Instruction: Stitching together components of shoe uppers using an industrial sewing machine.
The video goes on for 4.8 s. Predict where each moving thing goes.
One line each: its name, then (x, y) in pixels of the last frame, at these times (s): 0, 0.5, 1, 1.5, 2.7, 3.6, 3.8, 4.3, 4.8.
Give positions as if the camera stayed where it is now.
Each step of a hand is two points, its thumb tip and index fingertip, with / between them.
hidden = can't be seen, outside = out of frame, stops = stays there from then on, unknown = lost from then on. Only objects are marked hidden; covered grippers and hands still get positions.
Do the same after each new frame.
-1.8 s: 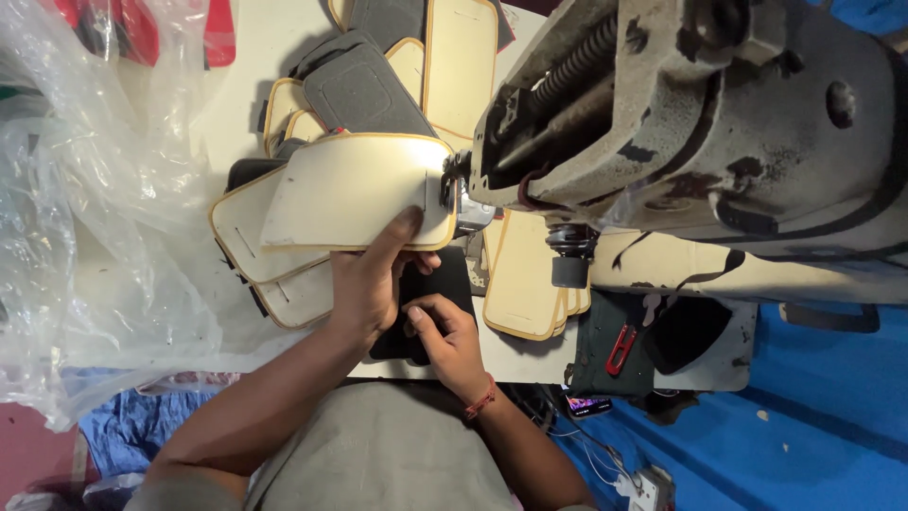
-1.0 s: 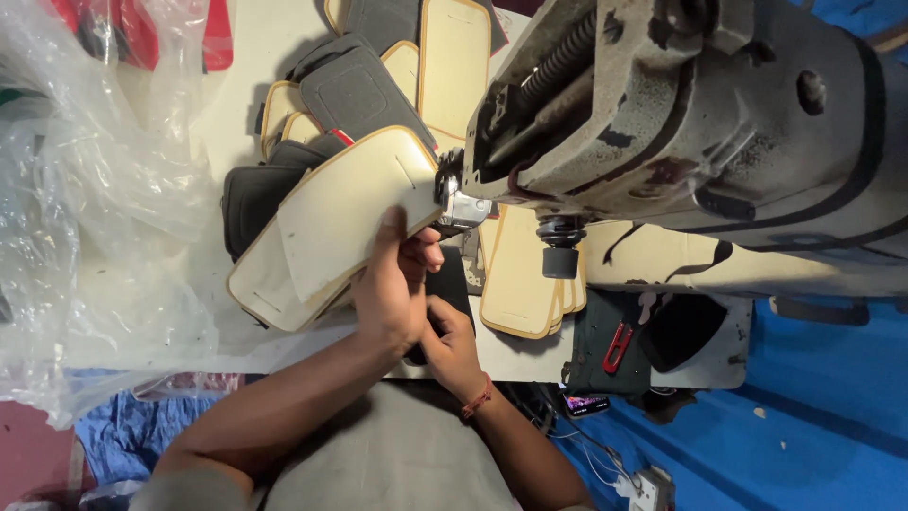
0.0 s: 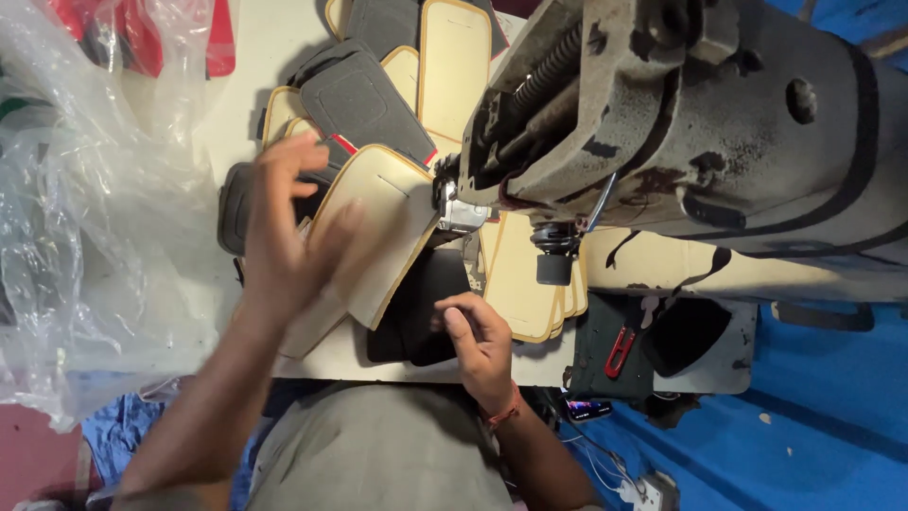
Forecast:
cream shoe panel with tan edge and grey back: (375, 234) (393, 264) (396, 262) (390, 244) (390, 231) stops
left hand: (357, 215)/(324, 174) (392, 238)/(376, 171) (390, 234)/(370, 172) (389, 282)/(351, 192) (410, 338)/(411, 295) (404, 340)/(405, 322) stops
right hand: (448, 316)/(436, 310) (432, 335)/(413, 327) (446, 329)/(421, 320) (441, 316)/(423, 314) (449, 317)/(422, 309) (424, 318)/(415, 309) (431, 320)/(421, 315) stops

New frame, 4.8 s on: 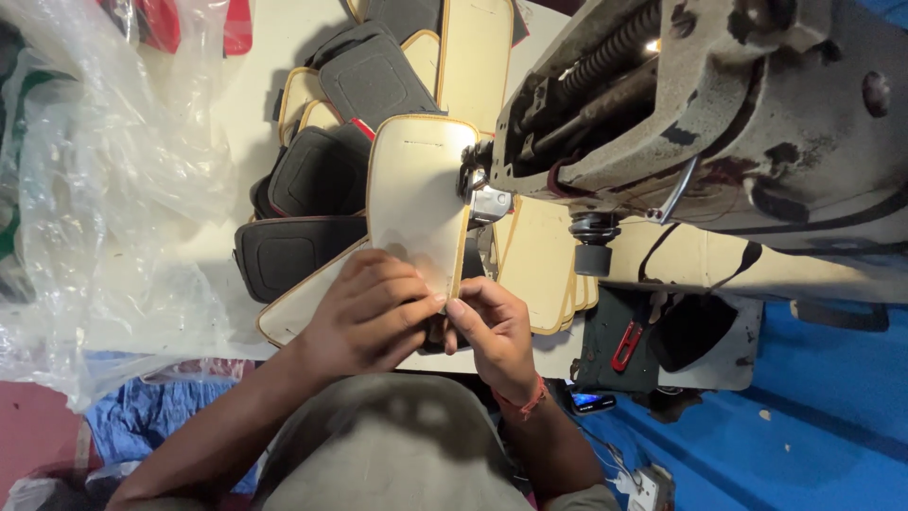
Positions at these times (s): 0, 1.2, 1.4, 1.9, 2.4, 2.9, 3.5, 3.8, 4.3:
cream shoe panel with tan edge and grey back: (418, 207) (416, 159) (424, 144) (427, 118) stops
cream shoe panel with tan edge: (536, 265) (536, 265) (536, 265) (536, 265) (536, 265) (536, 265) (532, 258) (555, 276) (454, 315)
black fabric shoe piece: (472, 263) (472, 263) (472, 263) (472, 263) (472, 263) (472, 263) (451, 292) (458, 300) hidden
left hand: (430, 323)/(435, 298) (412, 198)/(385, 134) (417, 178)/(392, 115) (418, 148)/(396, 86) (422, 135)/(401, 72) (442, 345)/(442, 308) (439, 311)/(441, 253) (437, 308)/(418, 245) (415, 285)/(432, 265)
right hand: (456, 306)/(443, 302) (470, 249)/(461, 256) (473, 233)/(461, 242) (777, 299)/(818, 295) (777, 293)/(792, 286) (514, 288)/(572, 262) (536, 282)/(569, 268) (572, 287)/(585, 280) (490, 322)/(496, 312)

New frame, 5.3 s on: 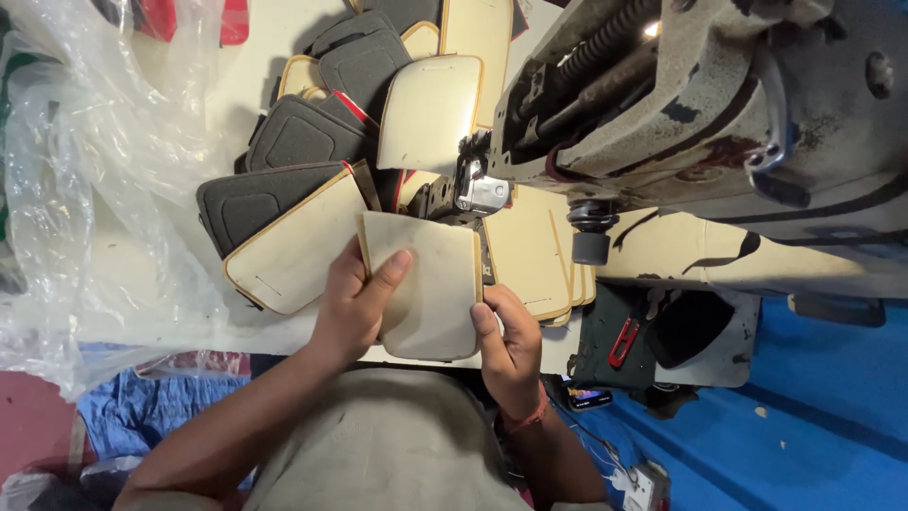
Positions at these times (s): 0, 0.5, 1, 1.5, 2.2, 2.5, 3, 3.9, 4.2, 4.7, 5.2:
cream shoe panel with tan edge: (424, 287) (409, 239) (414, 226) (417, 228) (406, 218) (406, 212) (409, 185) (421, 120) (417, 106) (366, 128) (353, 170)
left hand: (402, 256)/(413, 240) (397, 201)/(398, 185) (395, 183)/(400, 164) (397, 179)/(404, 161) (395, 264)/(399, 231) (395, 255)/(399, 222) (398, 258)/(404, 186) (413, 193)/(419, 142) (417, 180)/(413, 129) (402, 183)/(399, 167) (405, 214)/(403, 202)
right hand: (477, 304)/(469, 304) (466, 273)/(459, 284) (750, 293)/(788, 292) (571, 303)/(580, 280) (449, 311)/(441, 310) (451, 308)/(439, 312) (460, 278)/(442, 291) (462, 251)/(441, 251) (440, 291)/(425, 289) (439, 300)/(427, 299) (435, 304)/(426, 304)

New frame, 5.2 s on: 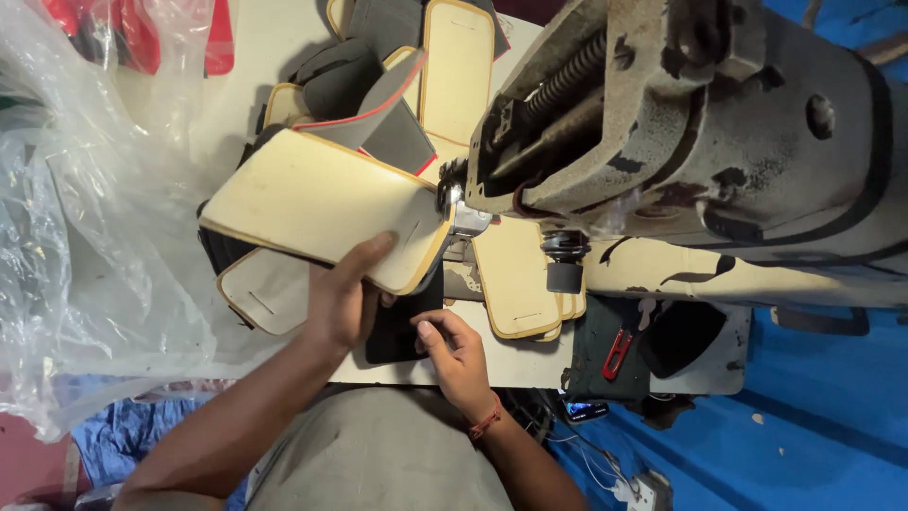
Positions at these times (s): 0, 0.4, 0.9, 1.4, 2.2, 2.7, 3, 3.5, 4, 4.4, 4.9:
cream shoe panel with tan edge: (329, 206) (338, 224) (348, 214) (350, 200) (360, 233) (365, 247) (377, 247) (388, 266) (396, 265) (394, 254) (394, 225)
left hand: (386, 242)/(385, 230) (391, 254)/(385, 238) (405, 241)/(400, 231) (407, 215)/(403, 209) (382, 233)/(419, 236) (430, 321)/(459, 336) (360, 220)/(333, 178) (378, 242)/(351, 187) (378, 239)/(344, 199) (381, 276)/(344, 197) (392, 254)/(356, 182)
right hand: (422, 327)/(414, 326) (421, 329)/(413, 327) (420, 329)/(412, 328) (418, 328)/(412, 328) (421, 332)/(415, 319) (430, 342)/(425, 321) (417, 330)/(406, 308) (415, 331)/(390, 314) (430, 344)/(422, 338) (439, 330)/(427, 341) (443, 318)/(419, 322)

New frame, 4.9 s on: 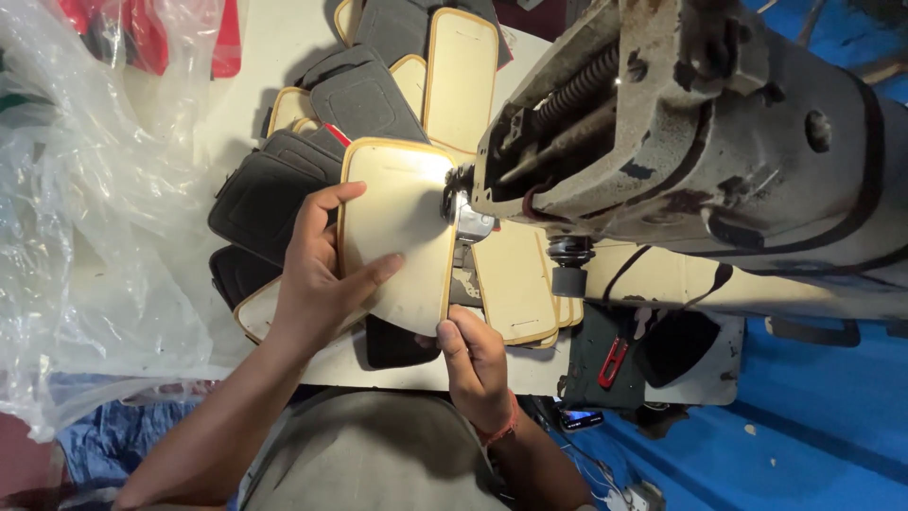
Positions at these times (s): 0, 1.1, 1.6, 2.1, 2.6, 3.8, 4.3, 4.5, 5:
cream shoe panel with tan edge: (397, 231) (406, 154) (407, 114) (436, 120) (415, 162) stops
cream shoe panel with tan edge: (514, 284) (514, 284) (514, 284) (514, 284) (508, 282) (426, 335) (407, 332) (405, 331) (398, 327)
black fabric shoe piece: (399, 345) (399, 345) (399, 345) (399, 345) (411, 312) (400, 271) hidden hidden hidden
left hand: (396, 260)/(362, 189) (404, 179)/(360, 109) (407, 141)/(361, 68) (425, 139)/(400, 69) (398, 329)/(384, 283) (388, 338)/(407, 289) (388, 321)/(401, 295) (387, 321)/(397, 297) (386, 319)/(390, 297)
right hand: (444, 324)/(421, 328) (551, 313)/(539, 301) (750, 324)/(784, 321) (752, 314)/(764, 309) (496, 304)/(542, 274) (468, 354)/(464, 347) (455, 354)/(452, 346) (453, 354)/(451, 347) (448, 348)/(455, 337)

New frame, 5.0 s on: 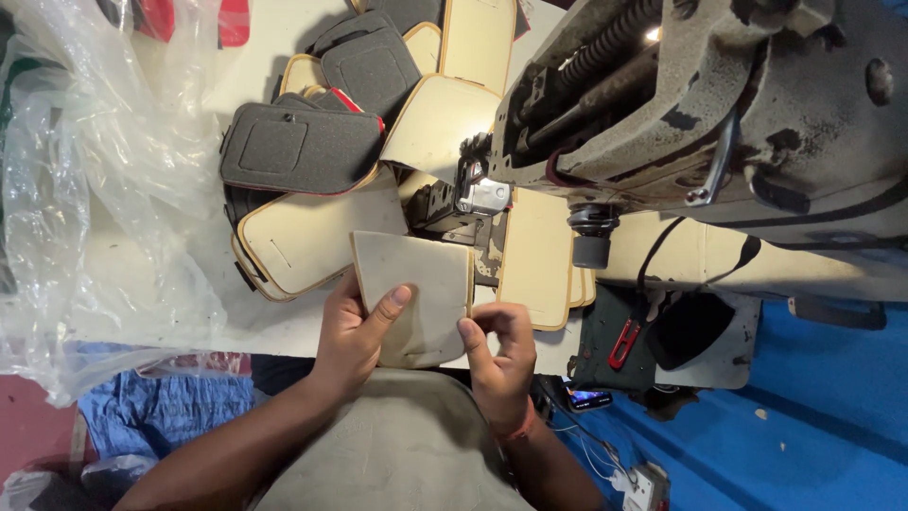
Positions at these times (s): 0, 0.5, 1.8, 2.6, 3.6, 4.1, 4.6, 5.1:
cream shoe panel with tan edge: (414, 298) (406, 261) (407, 231) (406, 230) (408, 195) (412, 160) (411, 123) (374, 125)
left hand: (402, 290)/(405, 269) (397, 247)/(391, 217) (390, 207)/(391, 177) (395, 251)/(396, 208) (400, 256)/(407, 214) (405, 217)/(420, 186) (407, 182)/(418, 153) (400, 175)/(402, 155)
right hand: (464, 322)/(471, 311) (457, 294)/(455, 311) (740, 294)/(783, 295) (447, 314)/(434, 308) (455, 296)/(431, 297) (460, 263)/(437, 268) (461, 258)/(441, 267) (446, 296)/(430, 307)

